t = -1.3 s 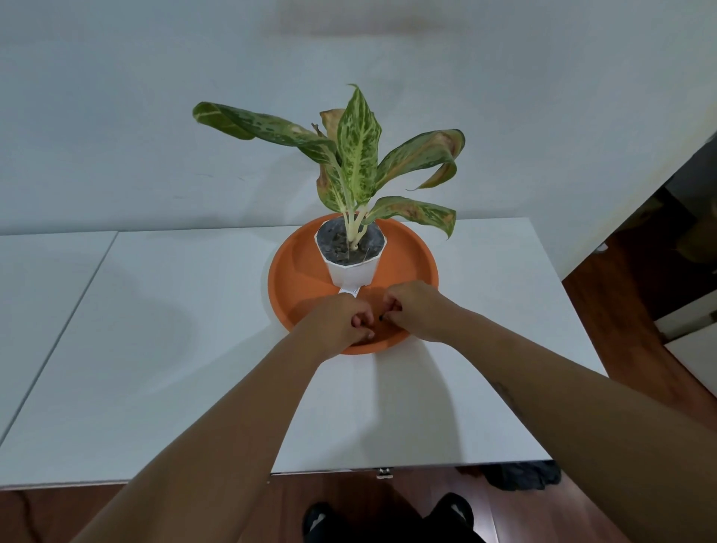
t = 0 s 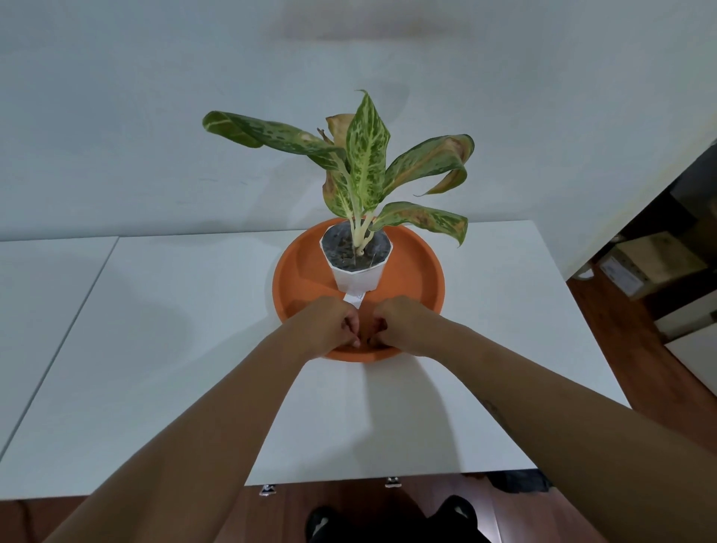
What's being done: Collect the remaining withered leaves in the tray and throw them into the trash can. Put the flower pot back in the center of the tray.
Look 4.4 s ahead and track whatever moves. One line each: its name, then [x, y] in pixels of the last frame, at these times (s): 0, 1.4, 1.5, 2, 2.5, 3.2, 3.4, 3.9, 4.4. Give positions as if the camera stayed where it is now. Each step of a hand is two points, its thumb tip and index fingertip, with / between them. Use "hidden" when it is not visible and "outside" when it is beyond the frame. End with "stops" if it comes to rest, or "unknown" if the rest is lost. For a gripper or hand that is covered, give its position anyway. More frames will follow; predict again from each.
small withered leaf scrap: [371, 341] [617, 333] [652, 340] [656, 385] hidden hidden hidden hidden hidden
small withered leaf scrap: hidden [612, 339] [656, 350] hidden hidden hidden hidden hidden hidden
left hand: [356, 343]/[355, 340] [611, 326]/[608, 333] [652, 340]/[651, 345] [637, 392]/[647, 399] [541, 418]/[545, 420] [634, 366]/[638, 370] [668, 328]/[672, 336] [434, 318]/[427, 327] [335, 365]/[285, 297]
right hand: [375, 335]/[376, 338] [615, 333]/[617, 343] [651, 342]/[651, 350] [658, 384]/[652, 387] [569, 418]/[567, 418] [665, 361]/[659, 362] [682, 312]/[673, 316] [482, 300]/[479, 299] [346, 285]/[382, 228]

